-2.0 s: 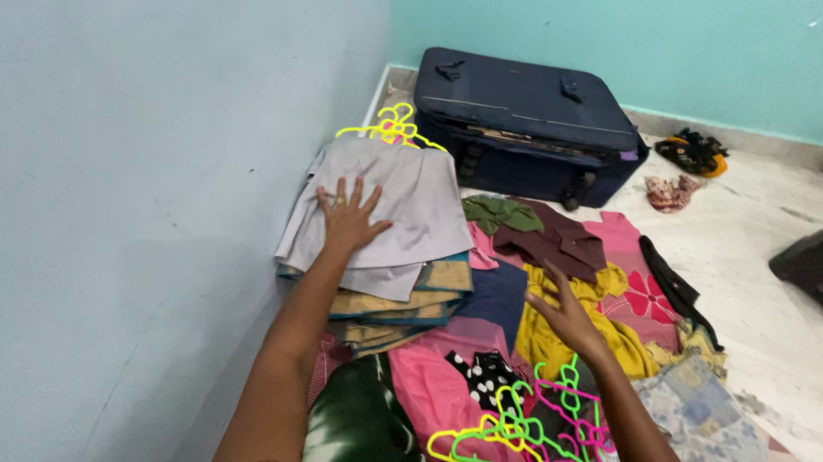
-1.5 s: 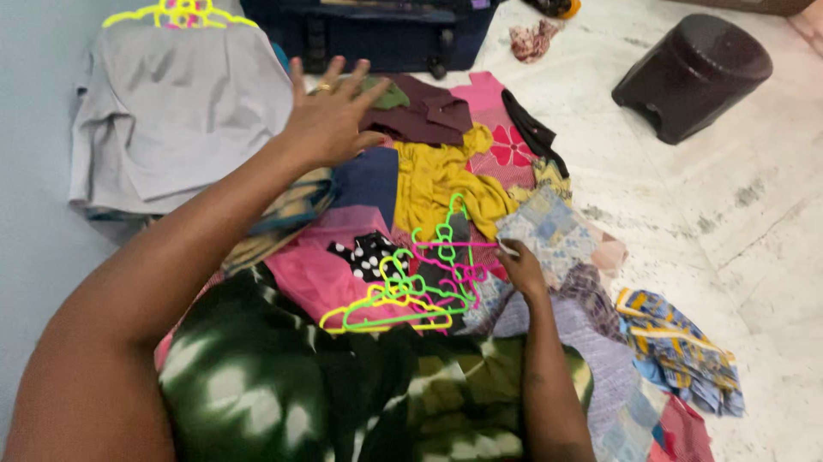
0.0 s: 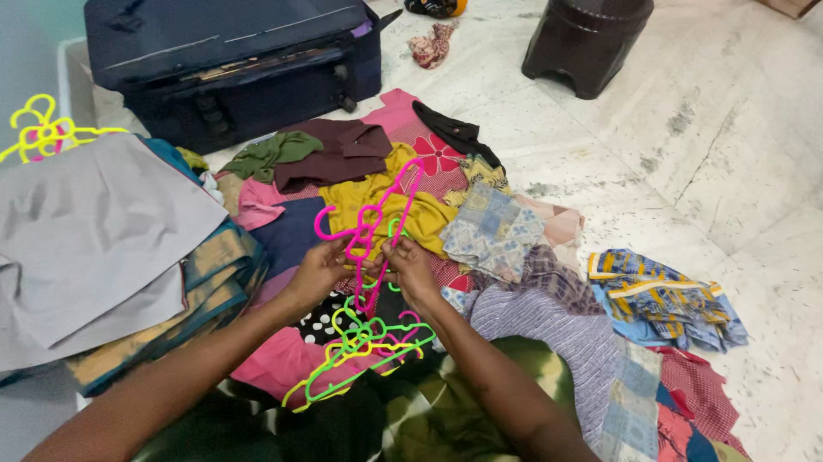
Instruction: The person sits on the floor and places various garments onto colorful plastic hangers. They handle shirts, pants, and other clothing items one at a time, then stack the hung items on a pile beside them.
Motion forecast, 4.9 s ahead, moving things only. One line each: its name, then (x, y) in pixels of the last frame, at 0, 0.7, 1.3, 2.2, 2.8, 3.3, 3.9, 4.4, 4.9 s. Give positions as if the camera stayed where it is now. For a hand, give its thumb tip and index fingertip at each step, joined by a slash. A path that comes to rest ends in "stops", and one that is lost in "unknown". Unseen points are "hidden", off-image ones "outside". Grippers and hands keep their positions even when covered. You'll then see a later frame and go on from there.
pink plastic hanger: (382, 234) (333, 241) (308, 233) (292, 296) (228, 324) (175, 321) (204, 298) (272, 266) (275, 240)
green plastic hanger: (392, 263) (392, 263) (392, 263) (392, 263) (392, 263) (392, 263) (392, 263) (407, 270) (304, 311)
pale blue patchwork cloth: (492, 231) (500, 228) (557, 193) outside outside hidden hidden hidden hidden
lavender knit garment: (553, 336) (553, 336) (553, 336) (553, 336) (543, 374) outside hidden hidden hidden
purple checked cloth: (553, 276) (553, 276) (553, 276) (553, 276) (553, 276) (611, 394) outside hidden hidden
mustard yellow garment: (386, 205) (386, 205) (419, 216) (412, 225) stops
beige leaf-print cloth: (482, 176) (482, 176) (511, 194) (527, 220) stops
dark gray cloth: (390, 298) (390, 298) (390, 298) (390, 298) (390, 298) (390, 298) (390, 298) (398, 282) (378, 280)
bunch of yellow, green and pink hangers: (360, 357) (360, 357) (360, 357) (360, 357) (360, 357) (360, 357) (360, 357) (360, 357) (330, 366)
left hand: (358, 264)/(366, 240) (318, 233)/(325, 257) (292, 224)/(304, 245) (275, 282)/(284, 301) (209, 281)/(228, 292) (163, 274)/(188, 284) (202, 262)/(219, 286) (270, 249)/(281, 279) (264, 228)/(280, 256)
right hand: (385, 247)/(379, 249) (480, 253)/(486, 240) (567, 224)/(569, 206) outside (562, 411)/(632, 412) outside (689, 378)/(735, 367) (397, 287)/(421, 259) (340, 356)/(323, 349)

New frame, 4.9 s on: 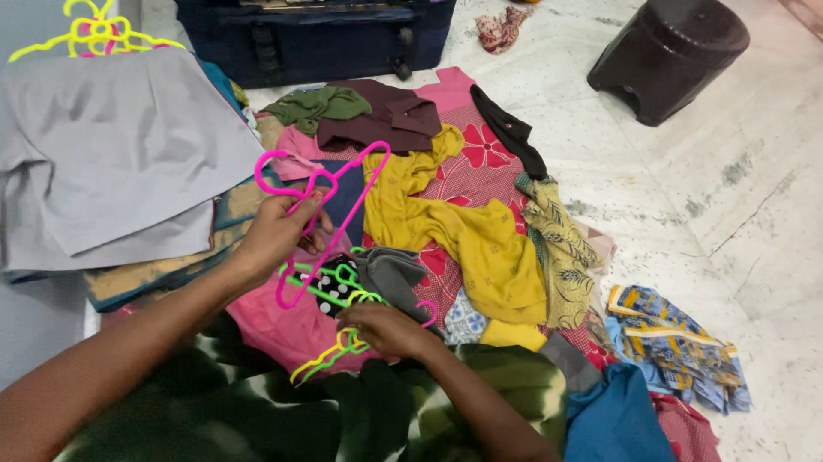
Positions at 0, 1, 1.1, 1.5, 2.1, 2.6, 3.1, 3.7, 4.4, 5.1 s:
pink plastic hanger: (328, 212) (183, 167) (181, 173) (245, 157) (379, 256) (440, 204) (507, 238) (366, 183) (402, 244) (451, 259)
maroon buttoned shirt: (386, 118) (391, 114) (399, 116) (476, 146) (422, 346) (448, 248) (504, 319) (434, 300) (529, 288) (471, 377)
green plastic hanger: (332, 285) (334, 303) stops
bunch of yellow, green and pink hangers: (345, 344) (368, 329) stops
left hand: (318, 196)/(325, 227) (146, 154)/(178, 151) (148, 158)/(180, 156) (229, 157)/(234, 135) (390, 306)/(403, 246) (415, 248)/(430, 206) (481, 255)/(474, 256) (368, 166)/(356, 156) (411, 202)/(397, 207) (453, 242)/(444, 251)
right hand: (360, 337)/(344, 327) (357, 141)/(365, 129) (370, 120)/(376, 118) (564, 138)/(546, 137) (496, 286)/(468, 286) (402, 306)/(434, 286) (447, 300)/(497, 285) (351, 298)/(385, 239) (550, 282)/(556, 262) (428, 328)/(440, 300)

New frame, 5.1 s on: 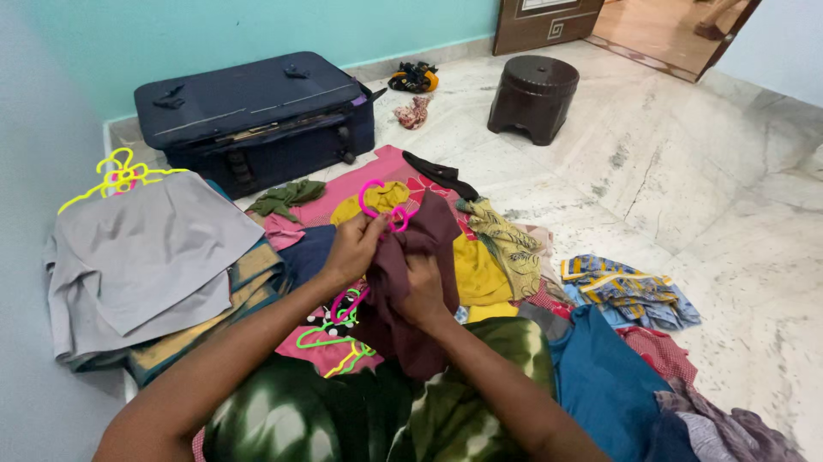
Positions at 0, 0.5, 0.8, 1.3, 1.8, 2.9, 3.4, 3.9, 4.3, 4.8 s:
pink plastic hanger: (388, 231) (404, 212) (422, 261) (403, 224) (438, 297) (344, 233) (268, 229) (137, 157) (141, 166) (141, 166)
maroon buttoned shirt: (414, 282) (390, 292) (386, 319) (390, 261) (422, 343) (303, 308) (245, 305) (139, 211) (140, 232) (140, 232)
left hand: (385, 216)/(384, 230) (400, 225)/(390, 220) (410, 274)/(397, 264) (384, 220)/(388, 210) (414, 281)/(422, 278) (335, 209)/(323, 212) (215, 314)/(203, 285) (103, 200)/(31, 189) (141, 208)/(92, 190) (334, 275)/(330, 248)
right hand: (383, 274)/(385, 250) (379, 270)/(389, 271) (358, 261)/(362, 252) (483, 202)/(474, 200) (398, 286)/(388, 263) (356, 303)/(355, 289) (297, 279)/(291, 260) (182, 176)/(205, 155) (363, 256)/(365, 243) (369, 321)/(370, 311)

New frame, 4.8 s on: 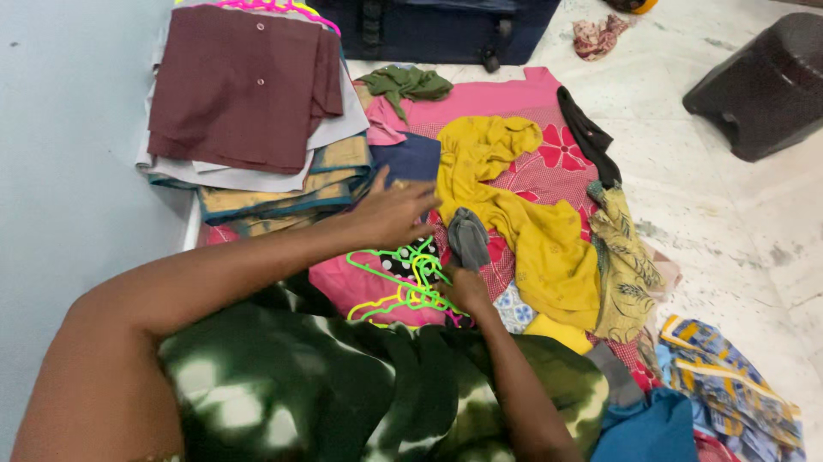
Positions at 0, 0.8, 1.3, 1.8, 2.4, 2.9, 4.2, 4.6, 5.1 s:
green plastic hanger: (399, 267) (438, 232) (375, 135) (428, 192) (394, 222) (325, 228) (421, 228) (413, 195) (570, 97)
black garment: (588, 135) (588, 135) (588, 135) (588, 135) (588, 135) (588, 135) (588, 135) (490, 284) (528, 222)
mustard yellow garment: (521, 218) (521, 218) (521, 218) (516, 214) (488, 185) stops
left hand: (427, 235)/(435, 200) (434, 225)/(438, 194) (372, 129)/(365, 131) (411, 203)/(407, 192) (384, 232)/(382, 224) (295, 227)/(302, 229) (406, 236)/(405, 230) (396, 206)/(396, 198) (544, 157)/(506, 115)
right hand: (436, 283)/(442, 271) (472, 239)/(473, 230) (464, 261)/(484, 240) (531, 239)/(535, 234) (510, 202)/(523, 187) (590, 164)/(620, 144) (559, 262)/(562, 251) (522, 239)/(515, 219) (578, 225)/(598, 178)

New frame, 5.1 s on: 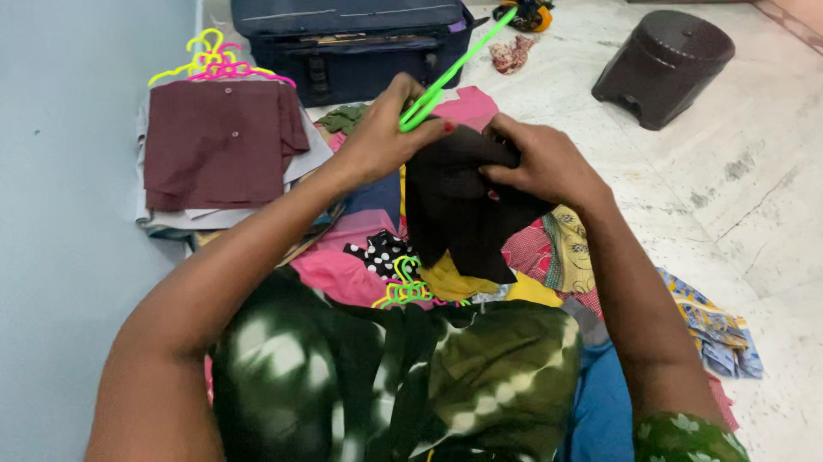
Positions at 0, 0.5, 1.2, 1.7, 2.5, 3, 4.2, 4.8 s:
green plastic hanger: (444, 80) (430, 133) (478, 122) (436, 131) (470, 168) (433, 157) (436, 167) (434, 197)
black garment: (469, 199) (413, 224) (534, 255) (471, 199) (440, 210) (458, 211) (409, 208) (423, 254)
left hand: (447, 128)/(417, 107) (412, 167)/(414, 129) (468, 162)/(472, 131) (442, 140)/(430, 114) (457, 195)/(454, 180) (435, 146)/(422, 140) (430, 148)/(420, 133) (428, 177)/(425, 161)
right hand: (489, 176)/(493, 139) (426, 257)/(424, 257) (477, 243)/(466, 223) (407, 253)/(429, 202) (407, 220)/(424, 192) (399, 235)/(442, 199) (385, 237)/(386, 207) (565, 189)/(536, 200)

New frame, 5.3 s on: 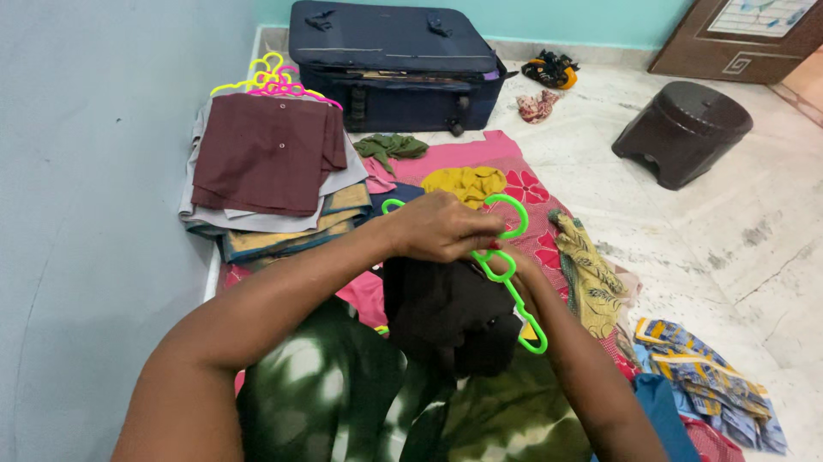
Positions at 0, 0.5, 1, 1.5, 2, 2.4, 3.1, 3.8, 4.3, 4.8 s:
green plastic hanger: (491, 267) (488, 224) (467, 185) (441, 186) (437, 186) (419, 168) (487, 164) (325, 169) (280, 83) (280, 83)
black garment: (450, 308) (451, 290) (446, 237) (410, 250) (417, 249) (410, 250) (431, 257) (308, 233) (277, 133) (228, 146)
left hand: (490, 247)/(498, 233) (484, 212)/(483, 201) (464, 172)/(459, 159) (443, 171)/(432, 163) (437, 170)/(428, 163) (417, 150)/(405, 150) (377, 198)/(363, 144) (275, 201)/(261, 172) (288, 147)/(267, 108) (324, 159)/(322, 105)
right hand: (465, 248)/(460, 238) (527, 210)/(516, 193) (446, 258)/(452, 249) (496, 219)/(545, 213) (489, 232)/(504, 219) (544, 228)/(579, 216) (490, 230)/(504, 207) (347, 211)/(356, 186) (330, 141)/(346, 122) (381, 388)/(369, 377)

